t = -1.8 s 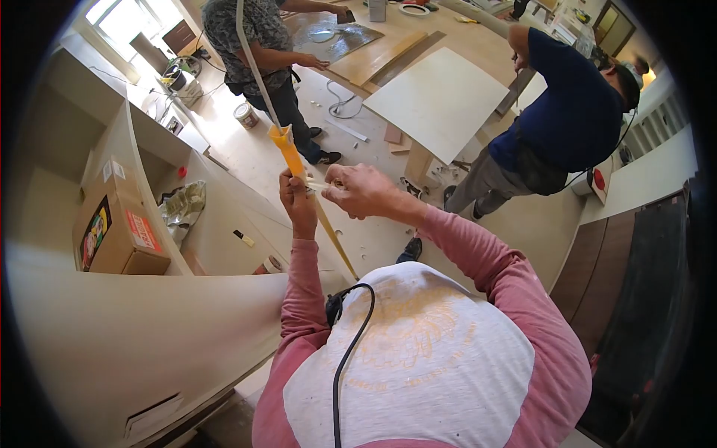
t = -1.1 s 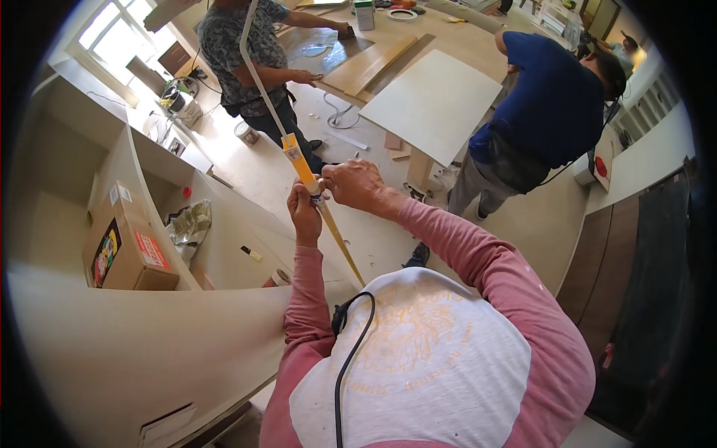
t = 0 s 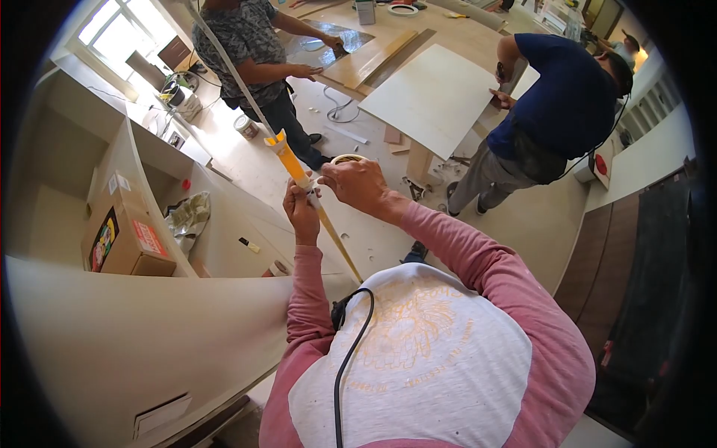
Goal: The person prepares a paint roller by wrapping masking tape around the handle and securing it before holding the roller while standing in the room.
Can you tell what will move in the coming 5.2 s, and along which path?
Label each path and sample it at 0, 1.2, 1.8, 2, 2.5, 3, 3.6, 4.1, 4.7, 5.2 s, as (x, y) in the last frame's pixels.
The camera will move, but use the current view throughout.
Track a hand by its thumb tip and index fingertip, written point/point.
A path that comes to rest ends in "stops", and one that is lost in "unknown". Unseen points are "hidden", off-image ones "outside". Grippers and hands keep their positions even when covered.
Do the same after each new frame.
paint roller with yellow handle and extension pole: (291, 165) (301, 160) (305, 162) (302, 165) (293, 169) (296, 168) (304, 169) (312, 174) (348, 152) (424, 139)
roll of masking tape: (348, 164) (357, 170) (339, 168) (335, 173) (352, 169) (337, 165) (337, 172) (354, 194) (389, 157) (465, 167)
left hand: (294, 184)/(307, 175) (305, 182)/(314, 176) (301, 183)/(309, 178) (311, 186)/(311, 184) (299, 189)/(304, 184) (293, 190)/(303, 184) (309, 193)/(312, 191) (326, 200)/(319, 193) (347, 184)/(362, 177) (430, 174)/(425, 167)
right hand: (324, 181)/(331, 178) (333, 184)/(338, 180) (324, 180)/(326, 178) (322, 186)/(323, 182) (331, 188)/(334, 184) (320, 184)/(320, 181) (325, 190)/(324, 186) (345, 204)/(346, 197) (376, 172)/(372, 172) (459, 178)/(452, 171)

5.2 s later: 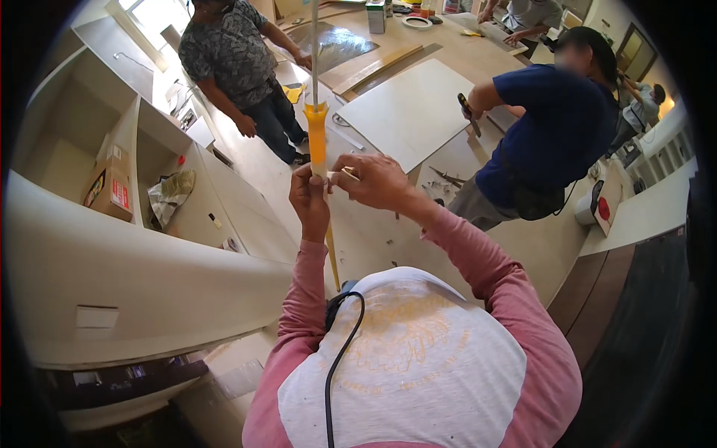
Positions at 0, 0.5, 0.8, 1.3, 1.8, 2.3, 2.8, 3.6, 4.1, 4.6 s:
paint roller with yellow handle and extension pole: (317, 142) (342, 135) (353, 132) (331, 140) (319, 145) (318, 149) (323, 146) (317, 158) (306, 159) (314, 160)
roll of masking tape: (353, 171) (401, 136) (393, 132) (388, 162) (364, 147) (367, 169) (371, 143) (362, 176) (363, 178) (355, 172)
left hand: (316, 175)/(319, 168) (338, 164)/(342, 155) (351, 161)/(351, 162) (345, 171)/(336, 163) (322, 179)/(334, 178) (340, 186)/(337, 176) (329, 182)/(326, 172) (320, 190)/(326, 188) (313, 187)/(316, 184) (327, 184)/(328, 182)
right hand: (341, 181)/(340, 174) (385, 153)/(384, 145) (379, 146)/(378, 144) (373, 171)/(375, 169) (353, 167)/(350, 161) (357, 181)/(354, 169) (357, 172)/(353, 163) (349, 183)/(348, 180) (352, 183)/(352, 181) (349, 176)/(347, 176)

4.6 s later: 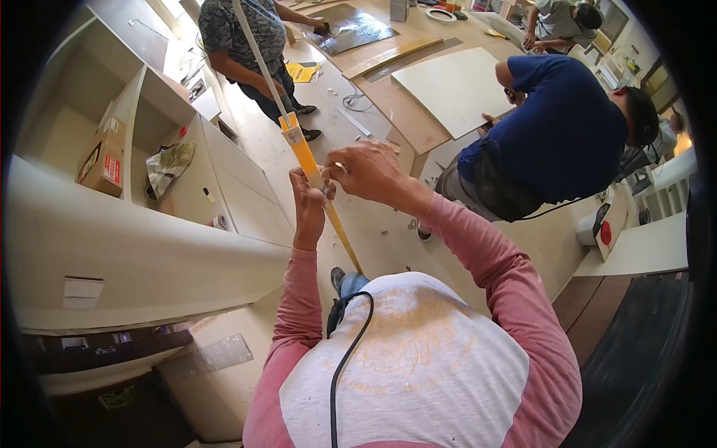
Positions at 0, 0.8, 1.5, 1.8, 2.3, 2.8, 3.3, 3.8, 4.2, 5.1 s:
paint roller with yellow handle and extension pole: (301, 150) (300, 161) (295, 168) (283, 184) (275, 192) (264, 177) (247, 177) (225, 190) (237, 176) (312, 176)
roll of masking tape: (343, 167) (347, 172) (363, 157) (357, 180) (340, 183) (324, 205) (275, 178) (205, 211) stops
left hand: (312, 177)/(315, 173) (321, 183)/(318, 176) (336, 183)/(320, 176) (328, 193)/(321, 190) (322, 191)/(311, 195) (287, 184)/(274, 178) (270, 184)/(259, 181) (249, 192)/(237, 190) (266, 191)/(252, 178) (336, 198)/(325, 183)
right hand: (335, 170)/(334, 170) (337, 180)/(342, 171) (347, 179)/(354, 160) (351, 187)/(345, 180) (333, 186)/(333, 184) (294, 182)/(296, 189) (264, 190)/(255, 176) (203, 195)/(196, 187) (265, 178)/(253, 168) (350, 186)/(354, 184)

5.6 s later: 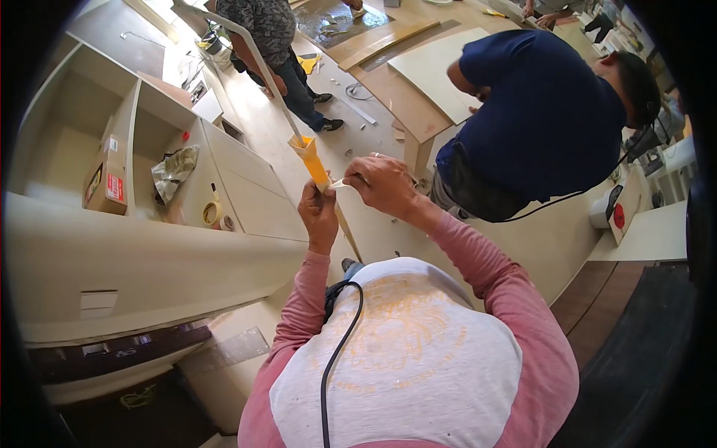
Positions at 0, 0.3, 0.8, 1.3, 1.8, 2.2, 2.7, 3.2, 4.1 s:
paint roller with yellow handle and extension pole: (315, 168) (310, 164) (305, 166) (308, 170) (316, 184) (341, 189) (313, 194) (267, 187) (240, 187)
left hand: (331, 188)/(326, 176) (323, 185)/(324, 173) (311, 188)/(318, 176) (324, 192)/(317, 174) (332, 200)/(322, 178) (351, 207)/(348, 185) (324, 210)/(323, 190) (281, 202)/(280, 182) (262, 205)/(255, 181)
right hand: (350, 179)/(354, 178) (338, 175)/(340, 172) (331, 187)/(330, 180) (337, 190)/(336, 186) (347, 206)/(352, 202) (371, 216)/(376, 214) (345, 220)/(345, 220) (291, 208)/(295, 206) (411, 151)/(418, 147)

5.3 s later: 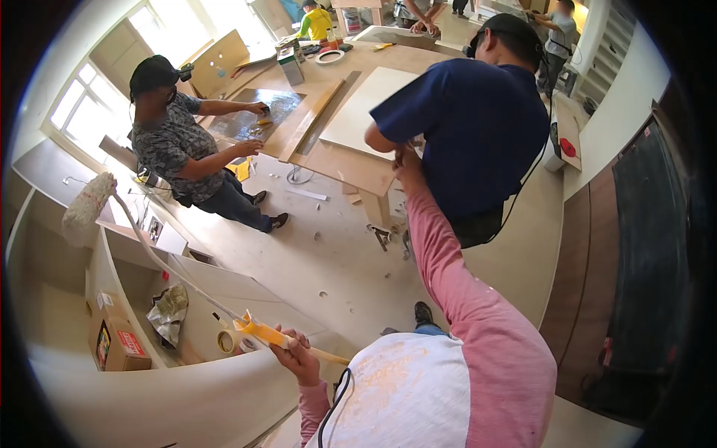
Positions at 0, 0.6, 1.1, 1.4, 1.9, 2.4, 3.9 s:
paint roller with yellow handle and extension pole: (267, 334) (329, 330) (528, 252) (586, 201) (613, 127) (615, 99) (546, 20)
left hand: (291, 339)/(278, 326) (350, 338)/(340, 322) (530, 266)/(530, 253) (601, 212)/(601, 195) (629, 133)/(629, 114) (644, 93)/(645, 87) (509, 23)/(509, 22)
right hand: (402, 139)/(402, 141) (396, 148)/(386, 152) (463, 249)/(449, 250) (553, 235)/(538, 230) (593, 167)/(590, 179) (599, 132)/(599, 143) (534, 36)/(536, 40)

